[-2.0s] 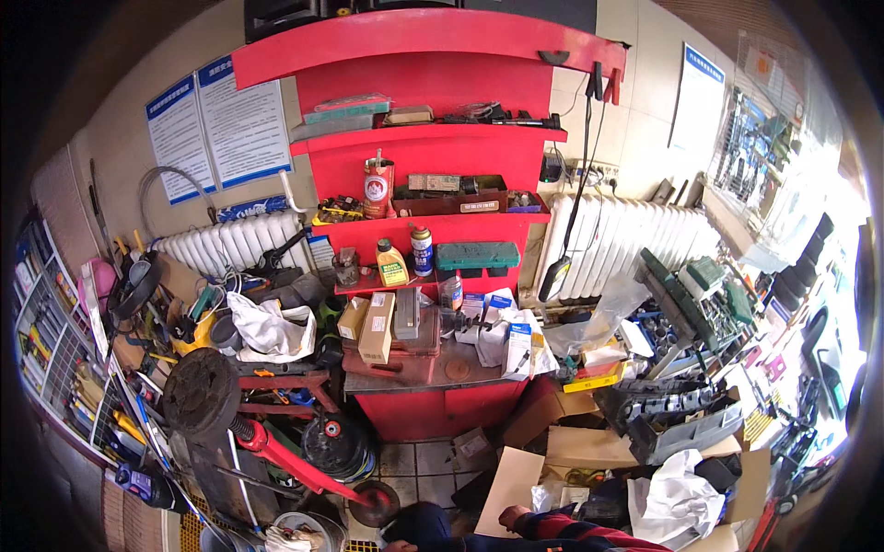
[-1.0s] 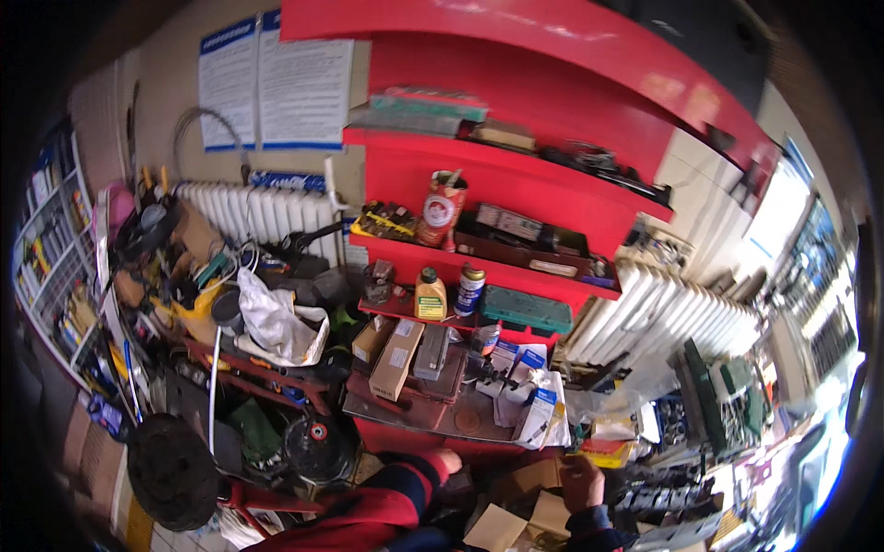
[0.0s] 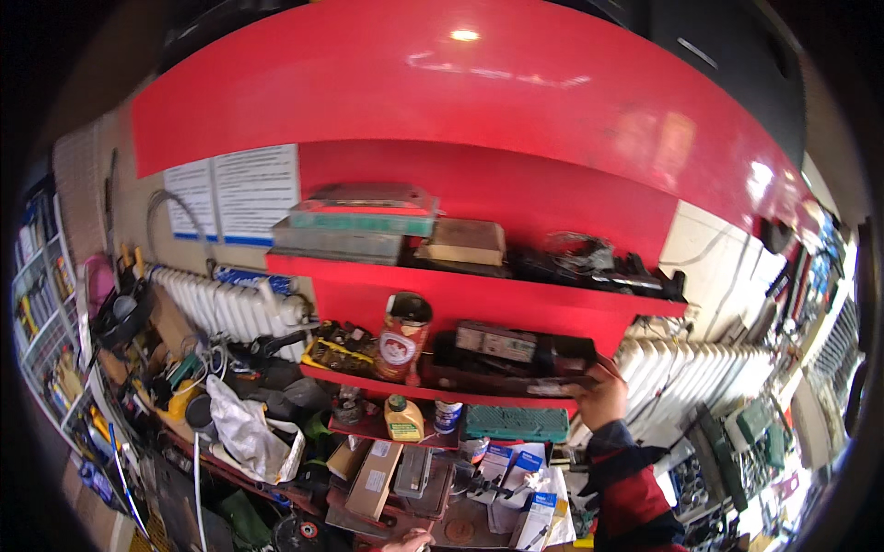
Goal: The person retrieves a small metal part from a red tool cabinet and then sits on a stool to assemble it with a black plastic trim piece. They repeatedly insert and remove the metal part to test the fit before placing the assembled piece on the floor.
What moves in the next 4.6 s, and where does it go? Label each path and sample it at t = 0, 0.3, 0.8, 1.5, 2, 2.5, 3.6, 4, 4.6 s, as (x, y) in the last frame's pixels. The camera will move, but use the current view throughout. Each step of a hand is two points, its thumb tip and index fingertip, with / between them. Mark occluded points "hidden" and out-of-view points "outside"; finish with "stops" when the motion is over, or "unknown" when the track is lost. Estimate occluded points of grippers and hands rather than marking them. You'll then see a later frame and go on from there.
long brown metal tin: (508, 367) (532, 368) (543, 396) (494, 527) outside outside outside stops
rectangular module with worn label: (496, 342) (496, 342) (496, 342) (496, 342) (505, 544) (606, 544) outside outside outside
small metal part: hidden (448, 523) (494, 459) hidden hidden outside outside outside outside
left hand: (431, 528)/(434, 539) (461, 503)/(464, 514) (511, 426)/(513, 423) (458, 527)/(474, 522) outside outside outside (445, 549)/outside outside
right hand: (572, 390)/(581, 377) (585, 391)/(601, 384) (599, 430)/(609, 421) outside outside/(522, 544) outside outside outside outside

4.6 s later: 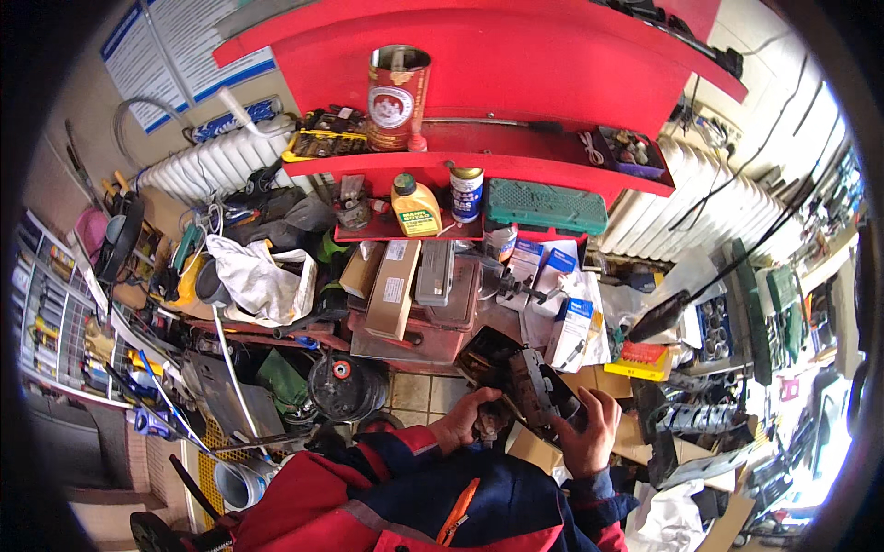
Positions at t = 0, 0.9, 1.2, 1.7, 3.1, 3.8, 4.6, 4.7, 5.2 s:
long brown metal tin: (518, 382) (552, 270) (579, 226) (566, 219) (551, 202) stops
rectangular module with worn label: (533, 388) (574, 199) stops
small metal part: (488, 421) (522, 308) (538, 249) (528, 260) (454, 346) hidden hidden hidden (459, 383)
coil of thin silver wire: outside outside outside outside hidden hidden (653, 13) (664, 15) hidden
black and yellow corded work light: (658, 317) (658, 273) (673, 260) (667, 272) hidden hidden (659, 299) stops
left hand: (495, 392)/(511, 394) (528, 268)/(536, 280) (537, 208)/(544, 217) (550, 220)/(552, 236) (462, 308)/(474, 315) (453, 327)/(461, 336) (452, 338)/(460, 346) (458, 338)/(463, 348) (468, 353)/(473, 361)
right hand: (555, 423)/(584, 391) (589, 334)/(629, 299) (604, 263)/(630, 238) (607, 231)/(628, 203) outside (607, 12)/outside (682, 28)/(684, 30) (693, 56)/(696, 58) (644, 4)/outside

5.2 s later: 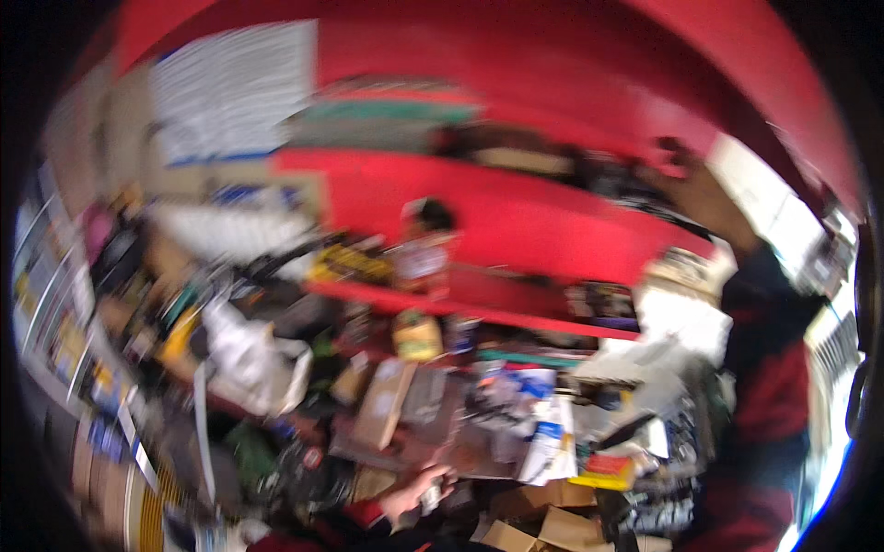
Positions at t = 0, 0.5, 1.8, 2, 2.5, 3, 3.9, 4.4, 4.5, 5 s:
small metal part: (435, 491) (452, 514) hidden hidden hidden hidden (428, 491) hidden hidden hidden
plain red cabinet door: hidden hidden (479, 483) (479, 483) (479, 483) (479, 483) (479, 483) (493, 504) (493, 502) (501, 502)
left hand: (445, 466)/(449, 474) (467, 487)/(470, 495) outside outside outside outside (442, 476)/(431, 461) (462, 543)/(466, 528) (459, 544)/(466, 526) (441, 482)/(447, 468)
right hand: (640, 180)/(637, 162) (646, 160)/(637, 147) outside outside outside outside outside (475, 527)/(497, 509) (481, 517)/(502, 500) (495, 519)/(505, 493)

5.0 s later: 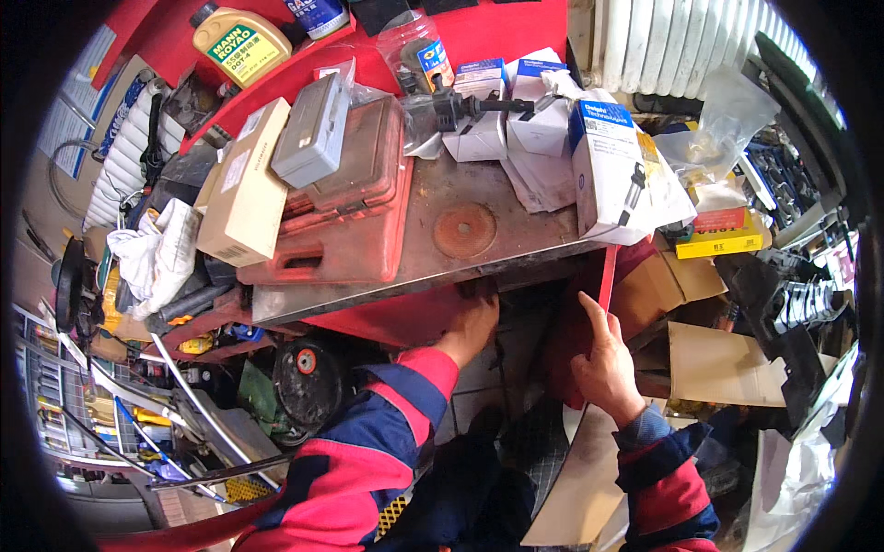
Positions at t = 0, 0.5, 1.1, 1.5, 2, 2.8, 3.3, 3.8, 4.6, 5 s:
small metal part: hidden hidden hidden (398, 436) (390, 433) (401, 434) (408, 434) (431, 417) (443, 301) (431, 267)
red cabinet door with metal latch: (394, 319) (390, 324) (348, 373) (330, 371) (324, 363) (321, 362) (324, 363) (324, 365) (322, 388) (322, 388)
plain red cabinet door: (587, 324) (592, 306) (593, 290) (580, 308) (579, 314) (567, 345) (572, 344) (581, 328) (581, 312) (586, 313)
blue folder with white label: hidden hidden (418, 272) (418, 272) (418, 272) (418, 272) (418, 272) (418, 272) (420, 265) (423, 243)
left hand: (484, 320)/(484, 295) (483, 347)/(480, 339) (448, 412)/(412, 391) (377, 418)/(362, 412) (369, 418)/(359, 410) (409, 432)/(409, 428) (399, 425)/(395, 416) (433, 408)/(434, 408) (437, 273)/(433, 271) (411, 227)/(424, 236)
right hand: (585, 359)/(587, 295) (584, 351)/(585, 296) (580, 332)/(582, 293) (584, 319)/(580, 292) (579, 311)/(573, 293) (549, 371)/(574, 369) (575, 367)/(588, 377) (571, 374)/(584, 380) (563, 381)/(576, 388) (563, 381)/(572, 383)

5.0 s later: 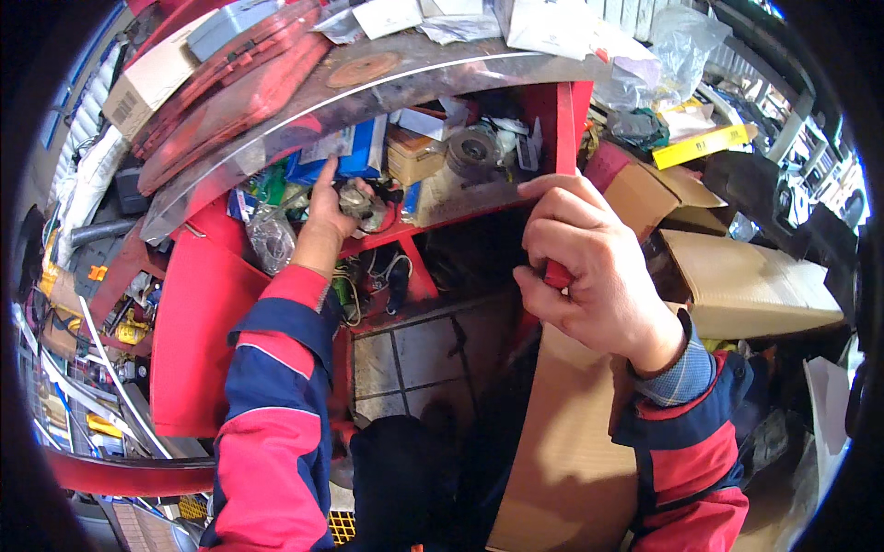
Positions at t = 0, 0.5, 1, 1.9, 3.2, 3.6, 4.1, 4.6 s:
small metal part: (359, 204) (334, 163) hidden hidden hidden hidden hidden hidden
plain red cabinet door: (555, 221) (553, 208) (545, 197) (519, 207) (528, 216) (529, 214) (537, 207) (542, 201)
left hand: (335, 153)/(351, 169) (300, 124)/(328, 124) (395, 89)/(408, 103) (381, 100)/(396, 115) (372, 235)/(349, 183) (374, 210)/(348, 191) (371, 202)/(345, 185) (346, 185)/(330, 165)
right hand: (533, 270)/(548, 261) (529, 274)/(548, 264) (533, 281)/(552, 271) (553, 289)/(566, 277) (537, 277)/(555, 264) (538, 276)/(552, 267) (537, 276)/(554, 267) (531, 274)/(546, 262)

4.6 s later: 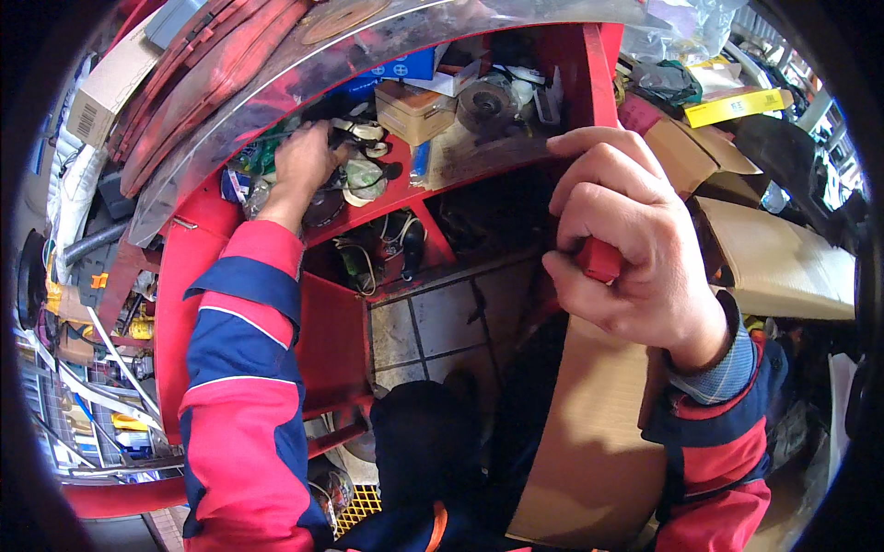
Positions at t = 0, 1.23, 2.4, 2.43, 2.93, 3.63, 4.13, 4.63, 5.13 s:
plain red cabinet door: (580, 166) (528, 204) (539, 186) (537, 185) (498, 196) (560, 172) (571, 158) (548, 179) (531, 185)
round grey grinding wheel: (486, 106) (486, 106) (486, 106) (486, 106) (486, 106) (486, 106) (483, 119) (444, 144) (447, 142)
left hand: (347, 150)/(327, 130) (386, 162)/(356, 158) (279, 162)/(261, 173) (281, 162)/(264, 167) (286, 146)/(279, 143) (443, 189)/(441, 163) (475, 153)/(471, 146) (448, 170)/(447, 166) (521, 148)/(521, 138)
right hand: (566, 255)/(587, 244) (595, 252)/(607, 242) (588, 251)/(597, 243) (588, 250)/(597, 242) (572, 250)/(589, 235) (570, 259)/(585, 253) (573, 273)/(586, 257) (580, 266)/(587, 252) (587, 262)/(591, 252)

